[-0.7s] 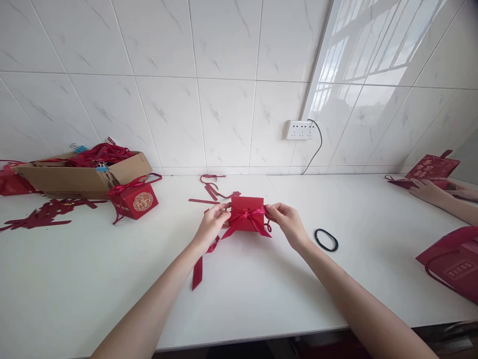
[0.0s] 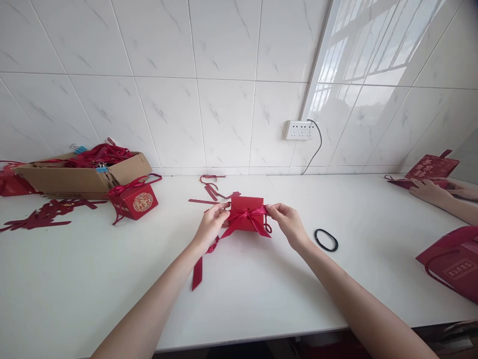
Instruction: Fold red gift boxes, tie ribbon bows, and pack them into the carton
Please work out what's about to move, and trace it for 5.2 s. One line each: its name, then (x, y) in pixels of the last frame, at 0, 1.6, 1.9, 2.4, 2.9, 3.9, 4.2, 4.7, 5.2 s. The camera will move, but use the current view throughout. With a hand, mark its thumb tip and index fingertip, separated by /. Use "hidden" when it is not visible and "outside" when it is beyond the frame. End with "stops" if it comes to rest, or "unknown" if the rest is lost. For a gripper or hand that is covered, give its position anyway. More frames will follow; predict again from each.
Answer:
left hand: (232, 212)/(232, 205) (231, 208)/(228, 218) (231, 210)/(225, 220) (229, 210)/(225, 219) (237, 211)/(230, 213) (247, 227)/(238, 207) stops
right hand: (265, 204)/(265, 214) (265, 204)/(265, 214) (266, 204)/(265, 213) (266, 204)/(266, 214) (265, 204)/(265, 215) (257, 221)/(256, 217) (253, 226)/(255, 209) (251, 235)/(255, 201) (251, 235)/(255, 202)

